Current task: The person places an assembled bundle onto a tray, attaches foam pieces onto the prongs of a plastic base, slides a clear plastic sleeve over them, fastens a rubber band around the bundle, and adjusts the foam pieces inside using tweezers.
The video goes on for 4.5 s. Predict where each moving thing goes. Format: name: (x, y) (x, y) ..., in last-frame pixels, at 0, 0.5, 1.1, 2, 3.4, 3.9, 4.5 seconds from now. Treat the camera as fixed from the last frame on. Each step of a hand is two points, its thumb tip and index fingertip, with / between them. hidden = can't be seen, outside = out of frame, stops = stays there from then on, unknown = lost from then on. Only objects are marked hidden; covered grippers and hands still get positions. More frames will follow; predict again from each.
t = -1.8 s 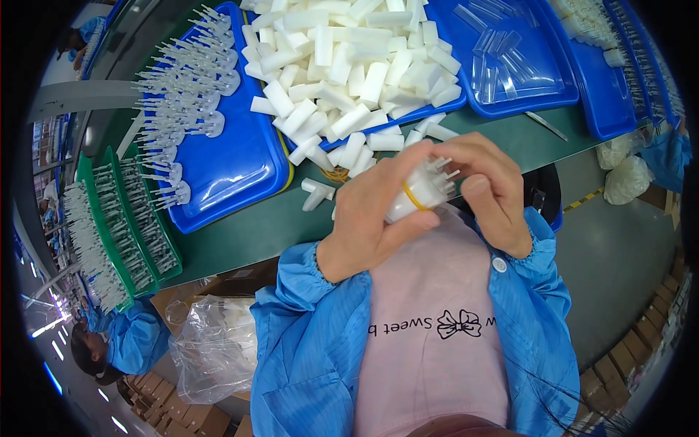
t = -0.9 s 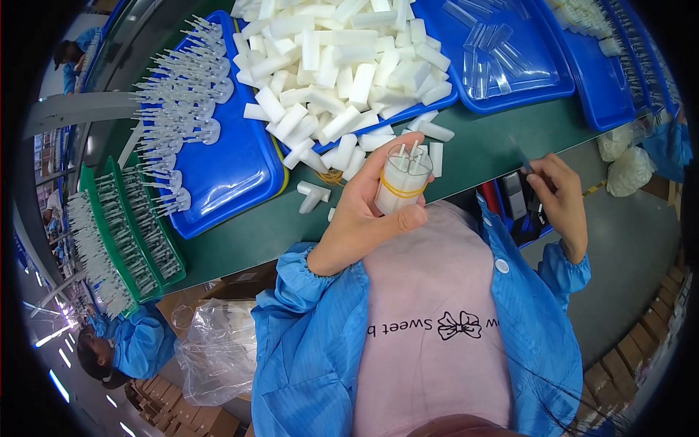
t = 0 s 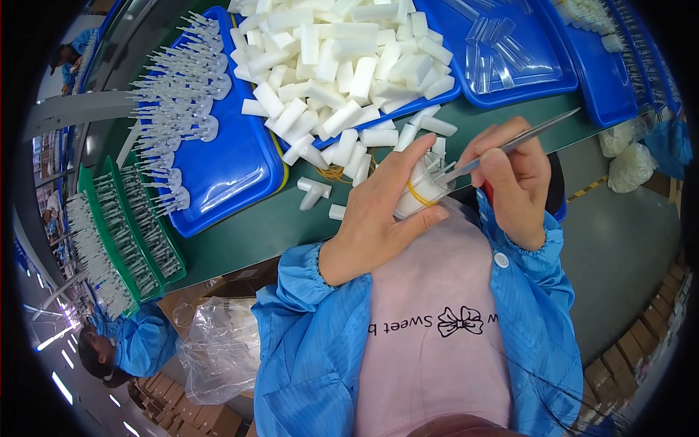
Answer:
metal tweezers: (508, 146) (519, 146) (504, 139) (507, 132) (520, 130) (520, 143) (523, 135)
left hand: (447, 221)/(427, 139) (452, 223)/(430, 136) (451, 219)/(431, 139) (447, 215)/(438, 146) (402, 166)/(435, 164) (411, 177)/(433, 160) (402, 163)/(442, 167)
right hand: (489, 154)/(479, 149) (512, 150)/(499, 145) (488, 147)/(476, 150) (499, 137)/(485, 136) (497, 134)/(483, 133) (473, 159)/(473, 153) (490, 155)/(479, 155)

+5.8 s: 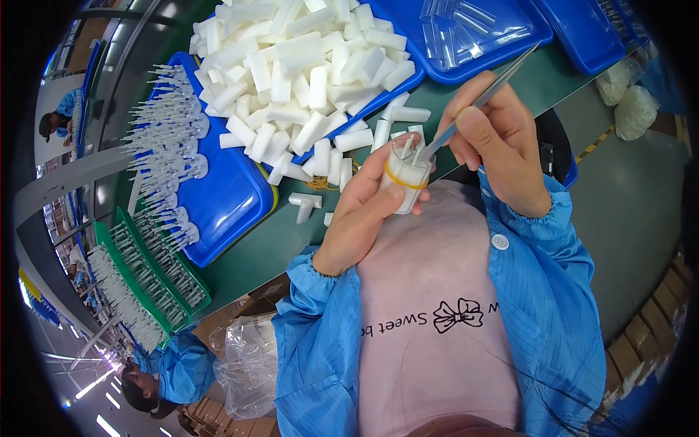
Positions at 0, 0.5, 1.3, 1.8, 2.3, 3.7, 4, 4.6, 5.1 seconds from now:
foam bundle with yellow rubber band: (405, 179) (398, 175) (397, 183) (396, 185) (390, 186) (425, 182) (431, 191) (410, 167) (420, 174)
metal tweezers: (478, 104) (469, 107) (482, 107) (484, 107) (521, 104) (523, 81) stops
left hand: (400, 182)/(410, 137) (414, 195)/(390, 133) (367, 163)/(406, 137) (364, 159)/(417, 146) (356, 154)/(423, 149) (435, 236)/(379, 122) (434, 245)/(389, 136) (402, 205)/(354, 110) (439, 223)/(401, 125)
right hand: (468, 111)/(457, 113) (450, 125)/(442, 118) (466, 119)/(453, 115) (470, 118)/(456, 114) (509, 101)/(501, 91) (459, 234)/(432, 106) (457, 237)/(446, 124) (437, 210)/(427, 94) (441, 185)/(421, 103)

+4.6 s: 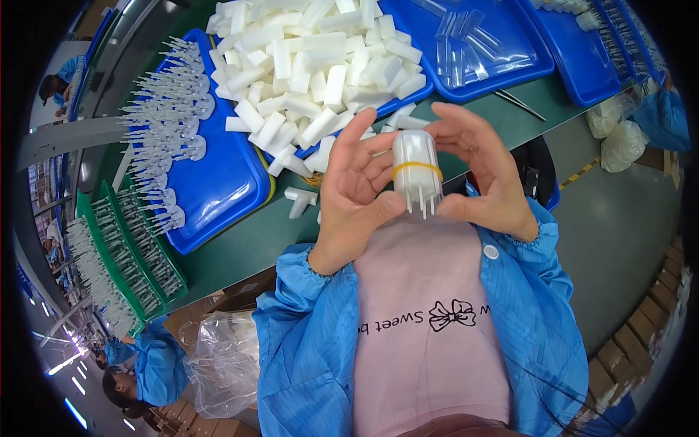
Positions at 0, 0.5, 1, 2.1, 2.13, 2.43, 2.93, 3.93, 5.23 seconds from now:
foam bundle with yellow rubber band: (416, 170) (423, 179) (414, 168) (431, 194) (430, 193) (424, 171) (589, 50) (577, 21) hidden
left hand: (408, 204)/(366, 112) (436, 227)/(411, 131) (426, 203)/(398, 109) (428, 253)/(429, 154) (425, 254)/(432, 158) (431, 219)/(421, 134) (314, 183)/(265, 133) (253, 178)/(238, 153) (175, 224)/(161, 219)
right hand: (437, 213)/(439, 105) (443, 190)/(430, 114) (433, 193)/(435, 112) (457, 147)/(406, 170) (456, 148)/(405, 172) (473, 145)/(412, 122) (591, 59)/(599, 41) (571, 24)/(587, 27) (315, 203)/(305, 198)

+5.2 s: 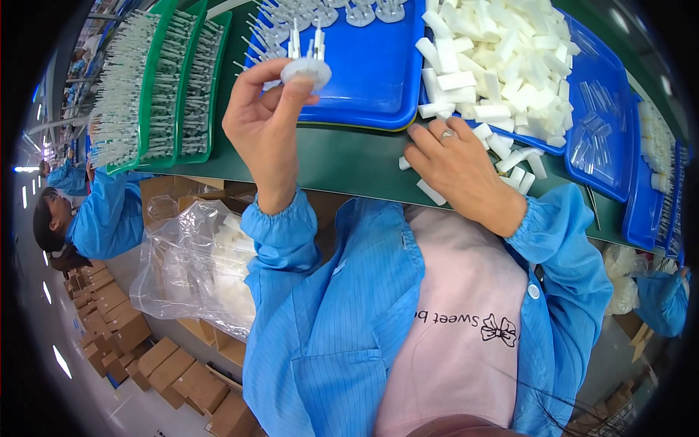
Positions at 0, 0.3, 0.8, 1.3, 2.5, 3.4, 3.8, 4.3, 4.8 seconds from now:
pronged plastic base: (306, 69) (375, 159) (451, 198) (452, 195) (348, 115) (438, 181) (437, 186) (416, 170) (364, 127)
white foam piece: hidden (524, 156) (525, 147) (487, 192) (357, 84) (466, 170) (466, 179) (448, 165) (393, 114)
white foam piece: hidden hidden hidden hidden (373, 171) (514, 122) (500, 140) (439, 146) (378, 101)
left hand: (303, 75)/(286, 59) (375, 170)/(363, 146) (447, 212)/(449, 189) (452, 209)/(457, 181) (330, 126)/(318, 92) (429, 190)/(441, 176) (428, 196)/(440, 186) (410, 175)/(406, 149) (360, 138)/(344, 112)
right hand: (427, 165)/(422, 154) (536, 158)/(527, 145) (541, 134)/(525, 134) (500, 183)/(496, 176) (387, 173)/(375, 160) (534, 118)/(516, 109) (519, 131)/(502, 129) (486, 155)/(482, 136) (437, 123)/(439, 110)

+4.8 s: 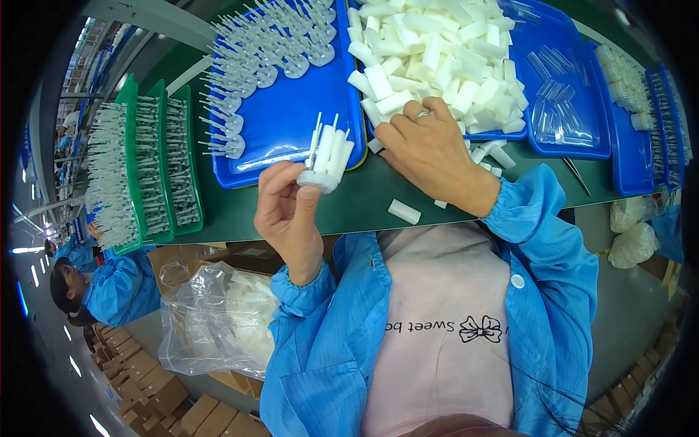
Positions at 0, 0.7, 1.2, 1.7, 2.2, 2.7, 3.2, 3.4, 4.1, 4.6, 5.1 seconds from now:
pronged plastic base: (318, 177) (368, 200) (373, 206) (382, 207) (379, 213) (386, 214) (333, 188) (339, 189) (410, 204) (405, 206) (408, 214)
white foam piece: (341, 157) (390, 178) (401, 189) hidden hidden hidden hidden hidden hidden hidden hidden
white foam piece: (378, 143) (406, 114) (420, 124) (410, 167) (398, 191) (405, 196) (341, 155) (348, 155) hidden hidden hidden
white foam piece: hidden hidden hidden hidden hidden hidden (397, 178) (392, 173) (432, 120) (430, 163) (424, 193)
left hand: (316, 188)/(298, 168) (370, 209)/(365, 199) (374, 214)/(371, 205) (381, 214)/(371, 195) (378, 217)/(361, 197) (386, 218)/(370, 199) (327, 193)/(311, 179) (331, 195)/(314, 179) (402, 213)/(403, 198) (396, 215)/(402, 207) (402, 216)/(386, 188)
right hand: (391, 148)/(389, 136) (423, 98)/(401, 93) (431, 101)/(404, 91) (419, 143)/(415, 140) (415, 191)/(411, 172) (421, 198)/(420, 176) (411, 177)/(396, 170) (406, 176)/(393, 164) (449, 118)/(413, 89) (448, 145)/(437, 134) (440, 184)/(444, 176)

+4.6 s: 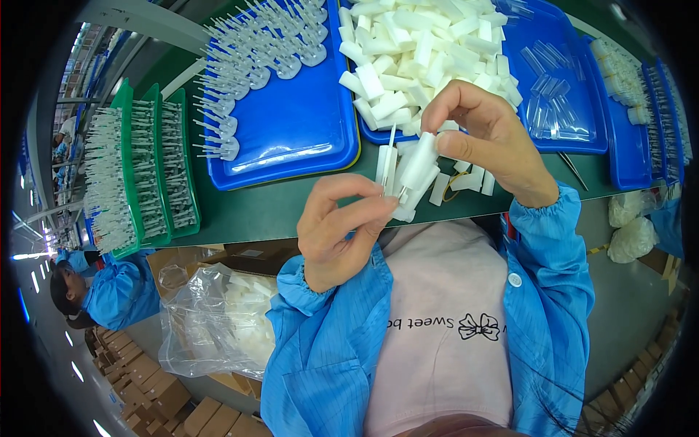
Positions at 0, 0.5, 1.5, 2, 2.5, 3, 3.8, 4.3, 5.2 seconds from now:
pronged plastic base: (396, 204) (400, 212) (397, 223) (406, 225) (406, 216) (394, 208) (334, 183) (391, 177) (420, 189)
white foam piece: (421, 161) (415, 191) (415, 196) hidden hidden hidden hidden hidden hidden
white foam piece: hidden hidden (430, 135) (437, 158) (440, 184) (420, 194) hidden hidden hidden
clear plastic sleeve: hidden hidden hidden hidden hidden hidden (539, 115) (558, 126) (487, 161)
left hand: (388, 214)/(393, 205) (394, 215)/(377, 187) (385, 222)/(385, 209) (391, 240)/(411, 225) (394, 232)/(420, 223) (417, 220)/(392, 167) (287, 192)/(313, 129) (388, 184)/(379, 128) (420, 194)/(406, 145)
right hand: (438, 142)/(427, 131) (431, 181)/(435, 173) (448, 140)/(443, 122) (455, 142)/(443, 128) (456, 167)/(440, 141) (442, 183)/(432, 161) (532, 125)/(541, 112) (568, 131)/(565, 102) (483, 181)/(499, 131)

